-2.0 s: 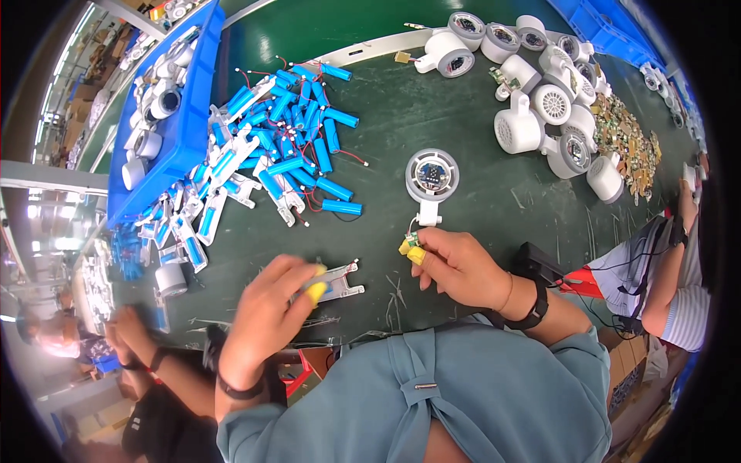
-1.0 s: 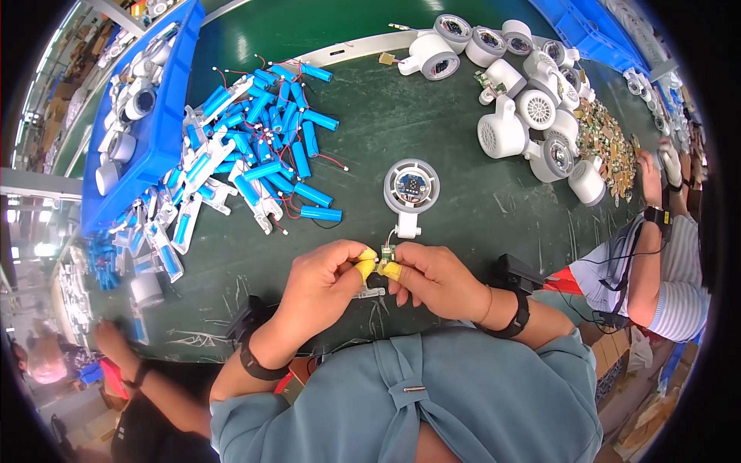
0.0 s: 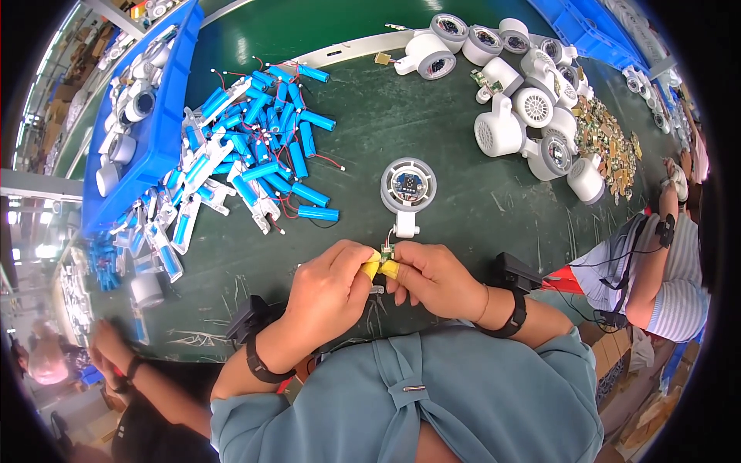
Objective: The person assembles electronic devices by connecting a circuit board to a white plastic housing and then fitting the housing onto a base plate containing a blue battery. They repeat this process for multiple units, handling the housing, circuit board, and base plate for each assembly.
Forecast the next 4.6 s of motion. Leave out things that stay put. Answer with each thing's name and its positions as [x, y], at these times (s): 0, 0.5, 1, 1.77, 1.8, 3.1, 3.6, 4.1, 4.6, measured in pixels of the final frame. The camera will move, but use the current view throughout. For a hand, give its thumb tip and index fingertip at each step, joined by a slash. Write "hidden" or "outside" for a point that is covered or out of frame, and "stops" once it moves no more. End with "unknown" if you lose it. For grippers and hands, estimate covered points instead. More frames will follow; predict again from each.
white fan housing with wired circuit board: [408, 185] [410, 184] [411, 181] [411, 183] [411, 183] [399, 191] [401, 190] [431, 222] [429, 258]
white base plate with blue battery: [375, 289] [377, 284] [380, 286] [378, 285] [379, 285] [368, 290] [365, 293] [373, 300] [306, 275]
left hand: [356, 268]/[368, 253] [358, 266]/[371, 253] [363, 267]/[371, 249] [363, 266]/[373, 251] [364, 268]/[373, 252] [360, 269]/[369, 246] [358, 272]/[365, 248] [363, 281]/[372, 257] [350, 305]/[357, 284]
right hand: [395, 268]/[388, 276] [396, 267]/[389, 276] [394, 265]/[391, 273] [393, 267]/[392, 277] [394, 268]/[394, 277] [394, 277]/[400, 263] [400, 218]/[418, 151] [417, 253]/[448, 183] [427, 296]/[451, 237]

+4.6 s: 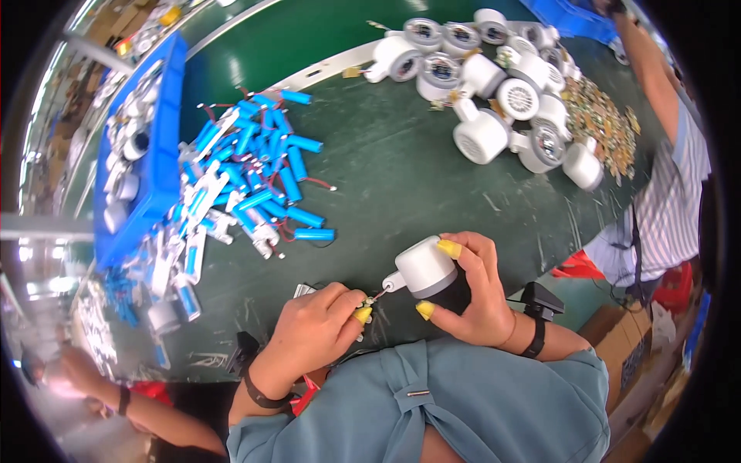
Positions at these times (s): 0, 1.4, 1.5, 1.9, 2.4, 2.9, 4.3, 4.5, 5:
white fan housing with wired circuit board: [425, 267] [192, 320] stops
white base plate with blue battery: [308, 294] [170, 349] stops
white fan housing with wired circuit board: [397, 58] [397, 58] [398, 51] [385, 118] [389, 192] [387, 199] stops
blue battery with wire lead: hidden [310, 272] [302, 270] [295, 279] [310, 269] [311, 268] stops
left hand: [354, 318]/[358, 298] [324, 304]/[337, 293] [334, 295]/[343, 284] [338, 292]/[344, 277] [356, 282]/[358, 265] [358, 287]/[360, 271] [360, 288]/[365, 263] [367, 287]/[365, 262] [355, 283]/[361, 264]
right hand: [429, 303]/[444, 244] [347, 85]/[361, 63] [355, 84]/[365, 73] [405, 174]/[398, 171] [392, 270]/[378, 274] [389, 279]/[380, 284] [386, 284]/[384, 277] [385, 285]/[383, 277] [376, 289]/[379, 281]

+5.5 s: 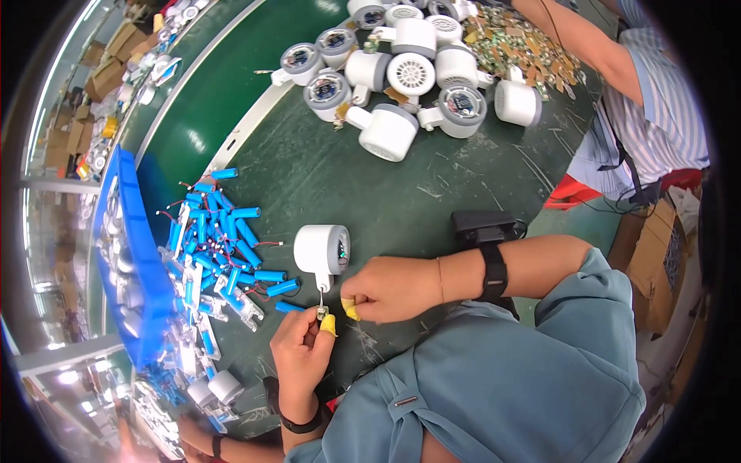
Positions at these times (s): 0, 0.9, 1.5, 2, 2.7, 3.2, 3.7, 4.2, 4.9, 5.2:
white fan housing with wired circuit board: [322, 249] [324, 268] [264, 382] [240, 390] stops
blue battery with wire lead: [289, 308] [288, 315] [225, 379] [219, 379] stops
white base plate with blue battery: [237, 303] [237, 303] [237, 303] [256, 320] [310, 348] [325, 349] [329, 361] [324, 357] [289, 335] [293, 343]
white fan housing with wired circuit board: [388, 132] [388, 132] [388, 132] [388, 132] [388, 132] [378, 125] [356, 197] [364, 193] [345, 227] [347, 228]
left hand: [322, 327]/[320, 312] [321, 339]/[313, 325] [240, 395]/[229, 386] [302, 350]/[279, 331] [294, 340]/[272, 327] [299, 346]/[290, 333] [316, 357]/[304, 338] [312, 358]/[298, 345] [305, 337]/[300, 322] [283, 339]/[272, 317]
right hand: [357, 311]/[355, 307] [374, 312]/[364, 311] unknown

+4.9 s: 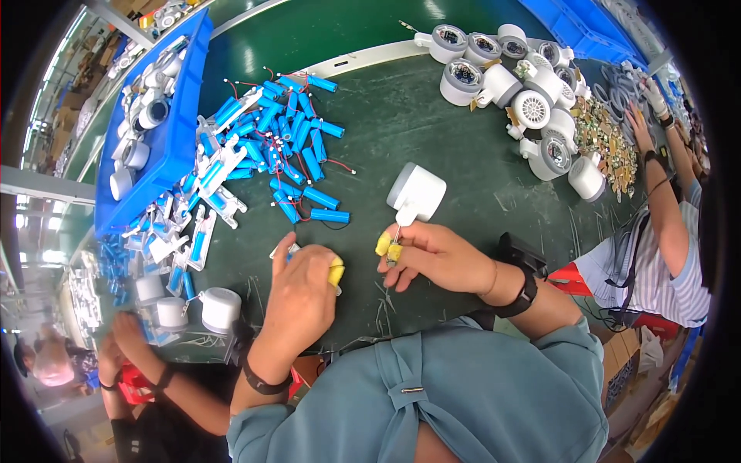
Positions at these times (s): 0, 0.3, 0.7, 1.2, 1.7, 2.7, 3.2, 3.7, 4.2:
white base plate with blue battery: [308, 269] [316, 277] [317, 284] [319, 283] [344, 270] [356, 279] [364, 288] [358, 269] [345, 267]
left hand: [320, 278]/[328, 259] [301, 270]/[308, 240] [298, 270]/[302, 252] [305, 268]/[313, 240] [348, 275]/[350, 254] [364, 270]/[368, 256] [368, 273]/[371, 257] [370, 279]/[375, 261] [360, 274]/[362, 240]
right hand: [399, 251]/[381, 247] [402, 257]/[387, 260] [397, 267]/[385, 269] [395, 271]/[383, 266] [394, 274]/[384, 268] [397, 269]/[386, 276] [398, 272]/[393, 274] [396, 268]/[393, 270] [423, 266]/[417, 247]

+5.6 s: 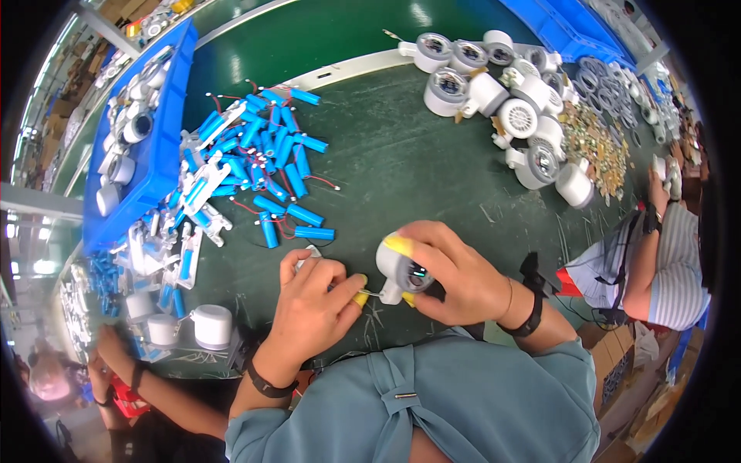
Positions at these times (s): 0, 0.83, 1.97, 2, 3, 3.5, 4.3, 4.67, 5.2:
white base plate with blue battery: [315, 262] [212, 328] [188, 325] stops
white fan housing with wired circuit board: [405, 263] [252, 327] [217, 315] stops
white fan housing with wired circuit board: [447, 91] [447, 91] [445, 93] [439, 95] [450, 220] [493, 254] [414, 219] [414, 220] [409, 225]
white base plate with blue battery: hidden hidden [295, 294] [305, 298] [324, 284] [313, 275] [331, 285] [329, 282] [325, 278]
left hand: [352, 300]/[359, 284] [207, 345]/[205, 333] [265, 315]/[272, 304] [287, 323]/[295, 312] [339, 292]/[347, 277] [343, 294]/[350, 277] [354, 296]/[365, 279] [355, 296]/[366, 282] [354, 296]/[363, 287]
right hand: [418, 297]/[395, 246] [415, 309]/[396, 280] [435, 115]/[446, 80] [432, 120]/[440, 81] [399, 252]/[398, 236] [497, 306]/[494, 295] [389, 281]/[379, 285] [389, 288]/[381, 291] [389, 296]/[388, 298]

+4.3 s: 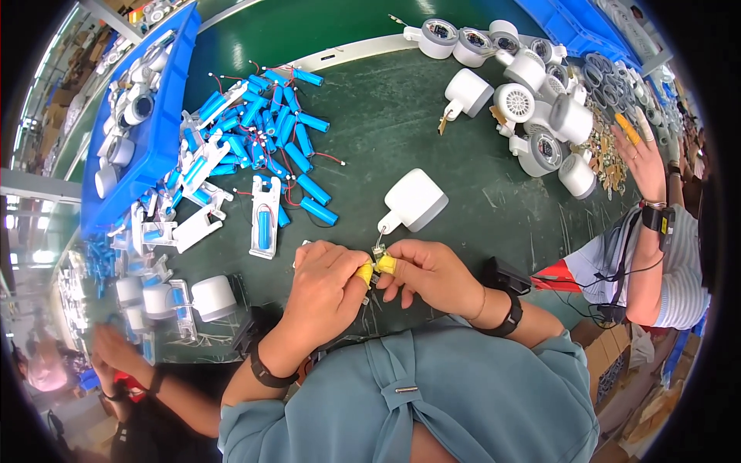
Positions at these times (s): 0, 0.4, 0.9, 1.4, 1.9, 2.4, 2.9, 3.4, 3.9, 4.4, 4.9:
white fan housing with wired circuit board: [416, 200] [415, 201] [410, 207] [414, 203] [414, 201] [394, 199] [385, 197] [384, 205] [398, 206] [425, 232] [411, 246]
white base plate with blue battery: [330, 266] [327, 263] [323, 259] [319, 254] [342, 280] [334, 278] [321, 271] [320, 274] [325, 275] [323, 270] [324, 259]
left hand: [353, 278]/[364, 261] [354, 279]/[366, 264] [353, 278]/[363, 269] [362, 285]/[370, 265] [360, 281]/[366, 258] [344, 273]/[348, 257] [331, 270]/[334, 255] [327, 265]/[330, 248] [339, 270]/[340, 253] [357, 280]/[363, 267] [347, 294]/[349, 277]
right hand: [389, 264]/[378, 268] [389, 271]/[380, 274] [389, 280]/[388, 282] [386, 277]/[392, 275] [378, 279]/[390, 273] [354, 283]/[369, 275] [352, 283]/[365, 272] [385, 276]/[387, 270] [397, 280]/[399, 260] [437, 262]/[427, 204] [422, 270]/[417, 204]

